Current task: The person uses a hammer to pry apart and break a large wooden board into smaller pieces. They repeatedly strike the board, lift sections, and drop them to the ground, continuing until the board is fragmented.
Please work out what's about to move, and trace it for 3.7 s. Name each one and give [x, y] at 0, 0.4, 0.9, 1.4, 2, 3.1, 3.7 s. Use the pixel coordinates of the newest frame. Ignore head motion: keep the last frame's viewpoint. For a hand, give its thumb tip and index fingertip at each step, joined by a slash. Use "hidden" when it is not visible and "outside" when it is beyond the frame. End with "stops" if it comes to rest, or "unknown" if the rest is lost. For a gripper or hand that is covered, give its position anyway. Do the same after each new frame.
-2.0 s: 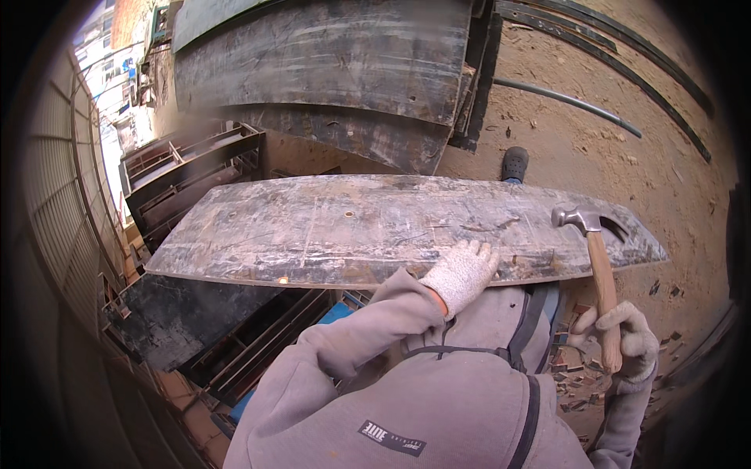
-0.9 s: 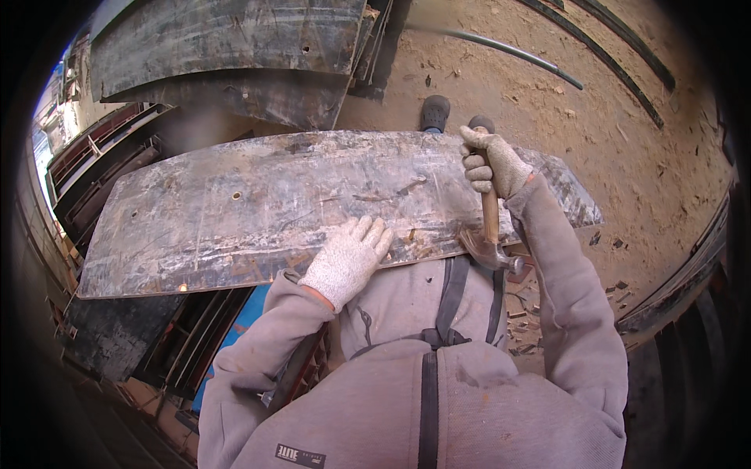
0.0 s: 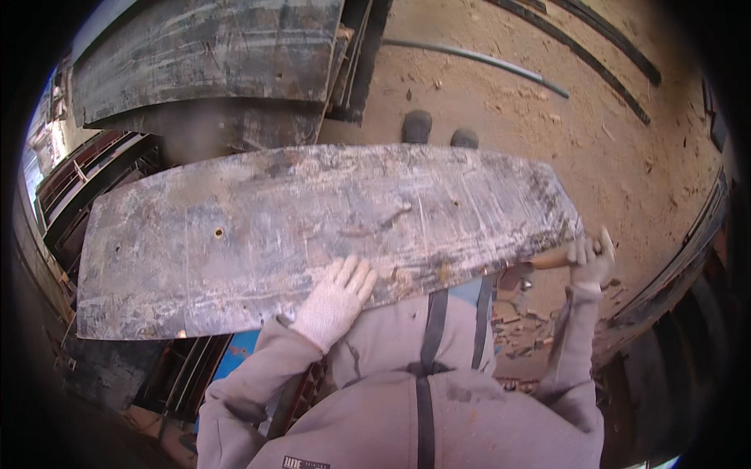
claw hammer with wooden handle: [537, 265] [450, 176] [408, 146] [431, 148] [459, 151] [469, 313] [486, 312]
long worn gray plywood board: [340, 231] [342, 224] [326, 216] [390, 215] [404, 210] [465, 123] [460, 93]
left hand: [357, 296]/[372, 269] [353, 307]/[369, 276] [361, 312]/[375, 281] [348, 317]/[363, 287] [350, 305]/[367, 277] [352, 96]/[375, 74] [336, 52]/[360, 28]
right hand: [584, 222]/[582, 249] [433, 108]/[442, 120] [381, 79]/[389, 87] [378, 110]/[375, 113] [450, 111]/[460, 126] [507, 270]/[497, 279] [525, 269]/[515, 274]

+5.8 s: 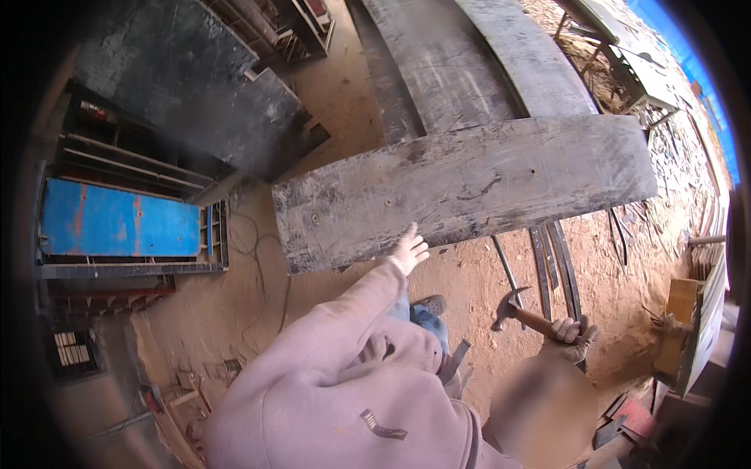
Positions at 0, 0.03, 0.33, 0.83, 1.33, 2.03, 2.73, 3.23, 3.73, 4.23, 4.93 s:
claw hammer with wooden handle: [528, 317] [522, 314] [484, 272] [439, 246] [444, 167] [409, 159] [450, 154] [479, 142] [462, 147] [488, 135] [493, 154]
long worn gray plywood board: [467, 188] [462, 189] [445, 194] [445, 194] [463, 205] [468, 217] [483, 215] [488, 224] [494, 220] [476, 212] [468, 212]
left hand: [402, 222]/[409, 231] [411, 226]/[415, 234] [443, 231]/[471, 249] [426, 214]/[432, 233] [350, 179]/[342, 174] [359, 176]/[350, 190] [354, 178]/[345, 187] [347, 179]/[341, 186] [349, 180]/[341, 188] [378, 168]/[366, 182] [376, 162]/[362, 177]
right hand: [593, 323]/[580, 312] [593, 325]/[580, 315] [556, 277]/[537, 270] [444, 265]/[452, 243] [447, 155]/[436, 165] [407, 150]/[396, 154] [448, 145]/[437, 148] [482, 131]/[476, 128] [458, 132]/[459, 142] [481, 135]/[471, 145] [481, 158]/[488, 162]

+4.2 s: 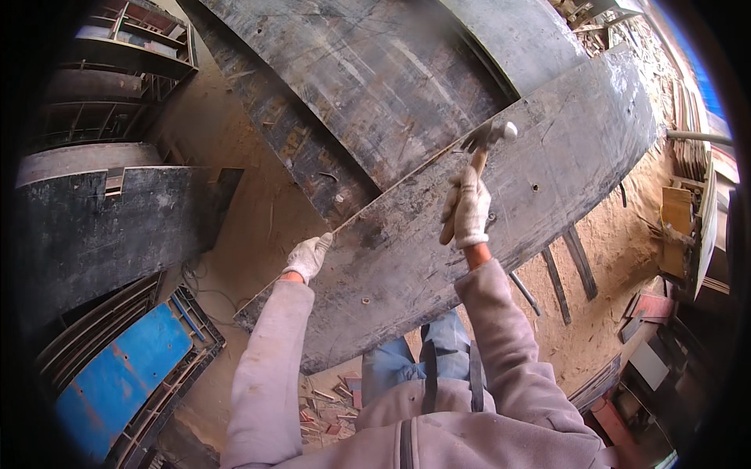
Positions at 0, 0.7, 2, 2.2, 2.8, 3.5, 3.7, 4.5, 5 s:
claw hammer with wooden handle: [478, 162] [487, 182] [523, 187] [493, 180] [498, 195] [521, 182] [490, 152] [467, 181] [430, 242]
long worn gray plywood board: [464, 217] [456, 225] [451, 222] [446, 221] [453, 225] [447, 228] [447, 222] [447, 229] [437, 241]
left hand: [329, 235]/[322, 248] [324, 241]/[315, 255] [319, 239]/[312, 251] [315, 236]/[310, 247] [321, 240]/[313, 249] [314, 243]/[307, 253] [313, 241]/[308, 251] [320, 242]/[312, 253] [317, 240]/[315, 248]
right hand: [469, 168]/[454, 182] [471, 196]/[482, 197] [494, 191]/[495, 195] [469, 193]/[473, 197] [513, 182]/[488, 196] [505, 199]/[492, 197] [483, 163]/[488, 181] [463, 180]/[463, 190] [418, 267]/[412, 257]

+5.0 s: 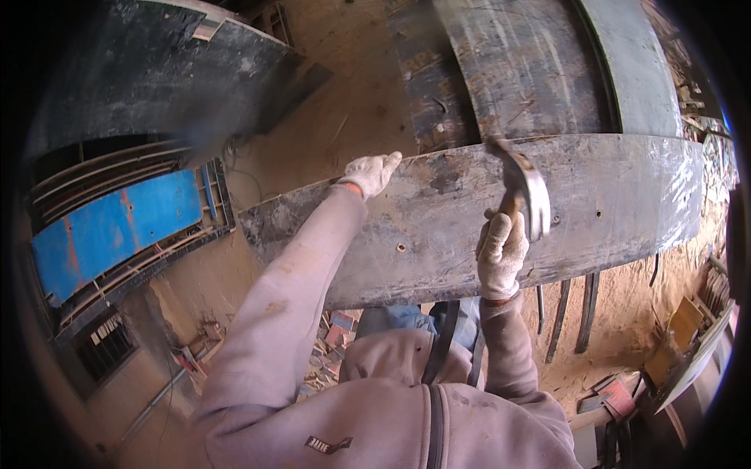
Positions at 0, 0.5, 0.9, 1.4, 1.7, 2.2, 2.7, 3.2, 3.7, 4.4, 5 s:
claw hammer with wooden handle: [516, 199] [475, 188] [487, 202] [469, 189] [447, 189] [510, 253] [564, 318] [568, 406] [601, 401] [701, 342] hidden
long worn gray plywood board: [493, 217] [496, 218] [491, 218] [493, 222] [501, 211] [529, 193] [536, 167] [571, 169] stops
left hand: [399, 154]/[387, 163] [401, 154]/[389, 168] [395, 156]/[384, 166] [394, 161]/[382, 172] [393, 153]/[384, 158] [398, 151]/[379, 157] [413, 171]/[408, 165] [542, 305]/[524, 314] [597, 307]/[584, 314] [639, 272]/[632, 269] [671, 249]/[668, 256]
right hand: [500, 215]/[490, 207] [470, 200]/[453, 217] [461, 203]/[467, 191] [454, 197]/[459, 201] [438, 204]/[448, 205] [498, 264]/[491, 266] [561, 330]/[542, 331] [563, 412]/[550, 411] [598, 407]/[587, 407] [691, 347]/[692, 339] [726, 206]/[728, 200]

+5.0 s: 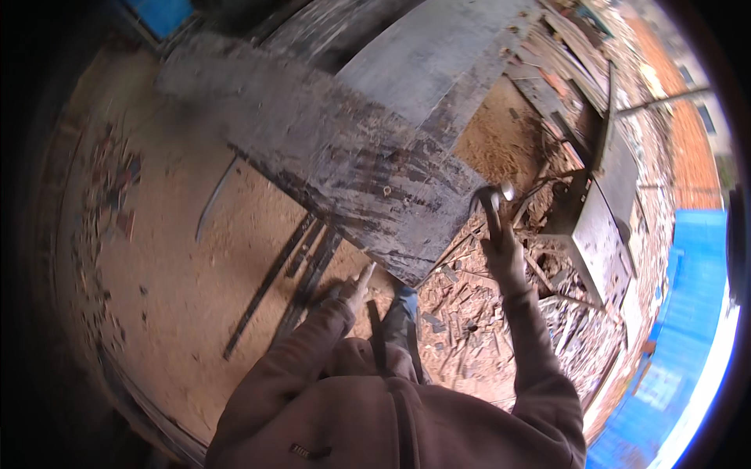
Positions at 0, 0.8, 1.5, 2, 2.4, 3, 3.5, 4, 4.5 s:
claw hammer with wooden handle: [493, 211] [452, 150] [458, 162] [455, 121] [476, 152] [457, 151] [459, 145] [454, 155] [444, 156]
long worn gray plywood board: [305, 135] [340, 155] [345, 185] [345, 177] [348, 170] [343, 164] [343, 164] [340, 165] [346, 164]
left hand: [369, 270]/[365, 283] [407, 262]/[402, 265] [396, 275]/[392, 279] [395, 272]/[391, 279] [401, 268]/[397, 274] [397, 264]/[396, 271] [403, 263]/[400, 272] [399, 264]/[399, 269] [404, 258]/[402, 264]
right hand: [483, 237]/[493, 237] [468, 132]/[447, 138] [451, 152]/[454, 149] [466, 139]/[467, 130] [486, 157]/[490, 150] [472, 159]/[480, 152] [475, 151]/[481, 147] [470, 158]/[477, 150] [459, 156]/[467, 145]

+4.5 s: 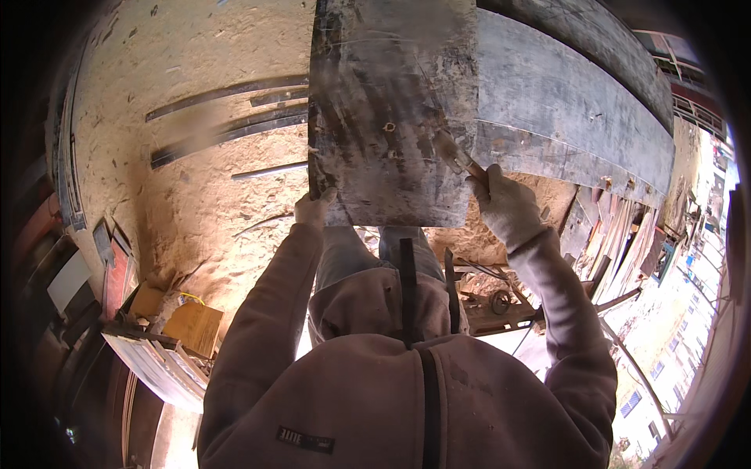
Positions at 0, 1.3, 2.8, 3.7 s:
claw hammer with wooden handle: [465, 162] [467, 196] [534, 161] [479, 196]
long worn gray plywood board: [394, 73] [396, 71] [401, 70] [405, 45]
right hand: [475, 178]/[492, 182] [476, 215]/[487, 212] [517, 189]/[508, 194] [477, 205]/[479, 204]

